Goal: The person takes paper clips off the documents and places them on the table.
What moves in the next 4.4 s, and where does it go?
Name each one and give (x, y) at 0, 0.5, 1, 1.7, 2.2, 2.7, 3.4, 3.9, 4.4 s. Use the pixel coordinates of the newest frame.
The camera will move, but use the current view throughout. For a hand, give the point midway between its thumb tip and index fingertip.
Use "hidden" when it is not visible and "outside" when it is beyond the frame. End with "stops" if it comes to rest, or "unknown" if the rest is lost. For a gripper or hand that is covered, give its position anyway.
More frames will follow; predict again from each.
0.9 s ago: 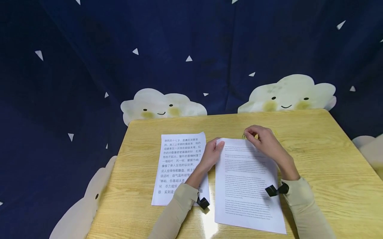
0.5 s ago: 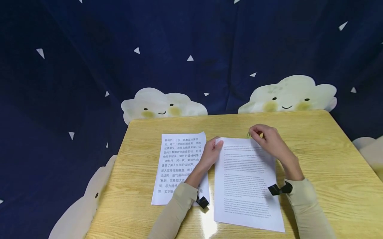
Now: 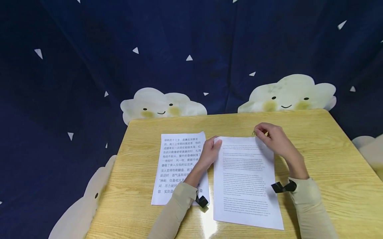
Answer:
green paper clip: (253, 133) (258, 133) (264, 133) (272, 133) hidden hidden hidden hidden hidden
right hand: (256, 132) (261, 131) (267, 130) (274, 130) (279, 132) (282, 136) stops

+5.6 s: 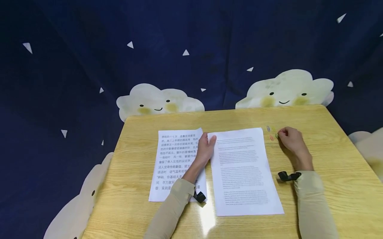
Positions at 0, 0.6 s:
white document with small print: (242, 171) (238, 164)

